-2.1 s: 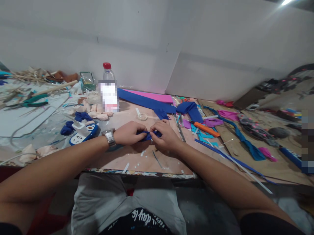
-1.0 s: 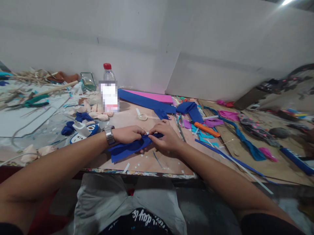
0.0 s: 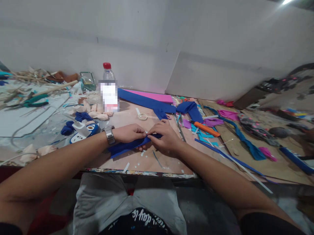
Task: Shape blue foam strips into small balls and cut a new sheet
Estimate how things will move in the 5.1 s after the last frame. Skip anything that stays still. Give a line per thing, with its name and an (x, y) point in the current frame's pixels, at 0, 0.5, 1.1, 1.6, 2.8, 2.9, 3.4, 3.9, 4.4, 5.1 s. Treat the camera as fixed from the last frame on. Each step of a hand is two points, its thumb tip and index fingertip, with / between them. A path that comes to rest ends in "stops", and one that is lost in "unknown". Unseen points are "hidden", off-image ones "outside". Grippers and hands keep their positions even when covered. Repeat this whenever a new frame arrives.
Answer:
blue foam strip: (136, 144) (148, 138) (148, 137) (144, 134) (145, 139) (145, 139) (143, 141) (139, 141) (142, 140) (146, 138)
left hand: (152, 135)/(146, 145) (149, 134)/(144, 141) (148, 134)/(145, 137) (150, 136)/(143, 137) (147, 136)/(143, 141) (148, 136)/(143, 142) (150, 137)/(146, 144) (151, 135)/(148, 143) (148, 137)/(142, 142) (149, 135)/(144, 140)

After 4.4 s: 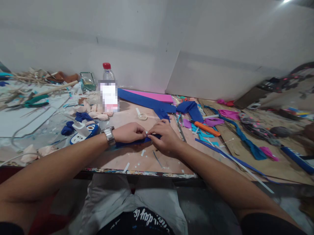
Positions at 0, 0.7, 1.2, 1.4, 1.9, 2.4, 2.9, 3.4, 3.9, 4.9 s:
blue foam strip: (142, 140) (146, 138) (147, 138) (147, 137) (146, 137) (142, 139) (143, 138) (148, 136) stops
left hand: (148, 137)/(142, 142) (149, 135)/(144, 139) (148, 136)/(147, 138) (148, 136)/(146, 139) (148, 136)/(144, 141) (147, 138)/(148, 141) (149, 135)/(143, 140) (147, 134)/(145, 137) stops

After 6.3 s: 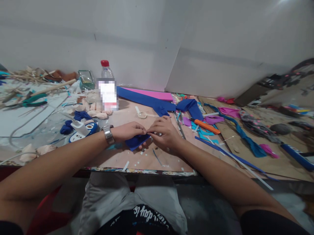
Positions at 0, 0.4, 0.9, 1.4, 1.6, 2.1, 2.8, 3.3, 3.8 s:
blue foam strip: (139, 140) (140, 138) (141, 137) (148, 134) stops

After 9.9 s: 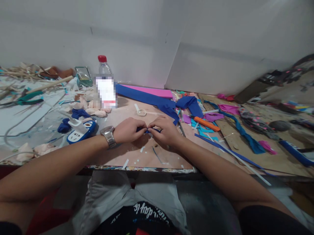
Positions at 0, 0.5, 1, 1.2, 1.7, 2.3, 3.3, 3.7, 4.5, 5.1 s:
blue foam strip: (148, 131) (148, 130) (148, 130) (147, 130) (148, 130) (149, 129) (155, 129) stops

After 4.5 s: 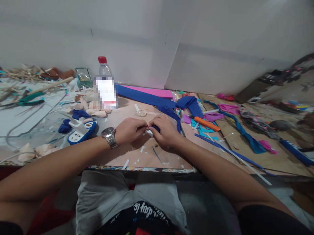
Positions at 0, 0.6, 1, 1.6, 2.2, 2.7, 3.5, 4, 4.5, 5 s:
blue foam strip: (156, 129) (157, 128) (156, 126) (172, 115) stops

